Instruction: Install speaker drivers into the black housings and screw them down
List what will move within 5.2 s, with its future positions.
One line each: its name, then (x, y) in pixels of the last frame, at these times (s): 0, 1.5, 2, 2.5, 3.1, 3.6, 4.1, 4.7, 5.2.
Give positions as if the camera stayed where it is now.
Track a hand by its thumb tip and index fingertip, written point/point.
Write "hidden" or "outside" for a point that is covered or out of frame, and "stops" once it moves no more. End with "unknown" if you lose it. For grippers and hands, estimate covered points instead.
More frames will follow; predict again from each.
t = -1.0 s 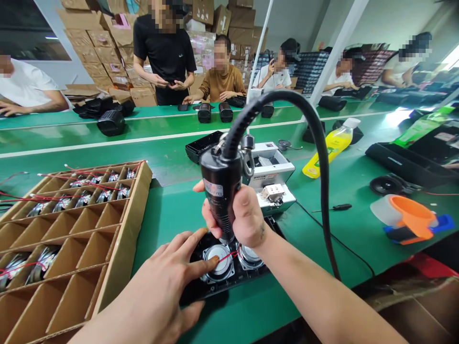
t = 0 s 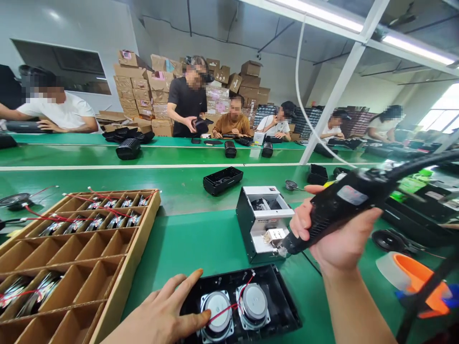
black corded electric screwdriver: (337, 204) (205, 238) (203, 242) (204, 242) (330, 196) (358, 222) (351, 271) (328, 276) (326, 277)
left hand: outside/(214, 312) outside/(214, 322) outside/(213, 320) outside/(211, 321) outside/(238, 305) outside/(255, 305) stops
right hand: (395, 208)/(308, 189) (226, 233)/(186, 233) (219, 241)/(182, 245) (223, 238)/(183, 238) (380, 196)/(303, 192) (430, 218)/(331, 197) (423, 281)/(331, 236) (397, 282)/(301, 249) (391, 298)/(301, 260)

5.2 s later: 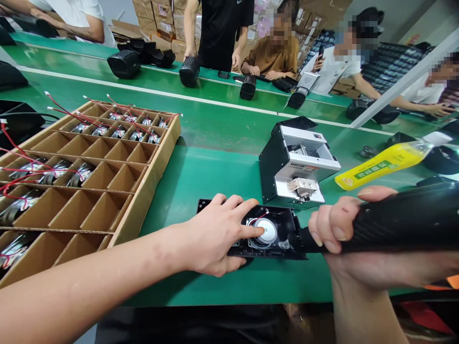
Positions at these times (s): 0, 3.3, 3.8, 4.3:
black corded electric screwdriver: (394, 223) hidden (331, 236) hidden
left hand: (243, 262)/(265, 233) (240, 263)/(259, 232) (239, 265)/(259, 233) (225, 276)/(248, 223)

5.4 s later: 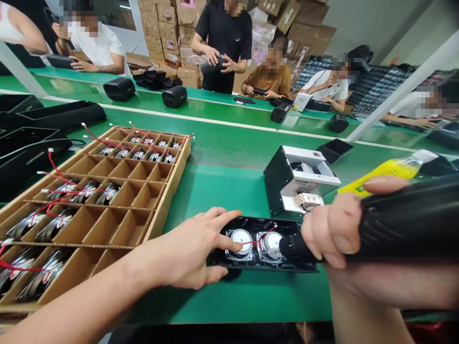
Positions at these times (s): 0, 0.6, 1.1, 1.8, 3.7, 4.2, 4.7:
black corded electric screwdriver: (391, 226) (335, 220) (328, 228) (349, 239) (327, 224) (277, 218) (261, 248)
left hand: (220, 271)/(246, 250) (222, 273)/(244, 250) (221, 276)/(243, 251) (224, 284)/(242, 260) (219, 277)/(242, 244) (221, 279)/(242, 247) (218, 281)/(240, 250)
right hand: outside/(384, 187) (431, 247)/(305, 195) (412, 254)/(294, 208) (384, 273)/(284, 230) (432, 237)/(313, 188) (337, 231)/(257, 195) (287, 243)/(237, 235)

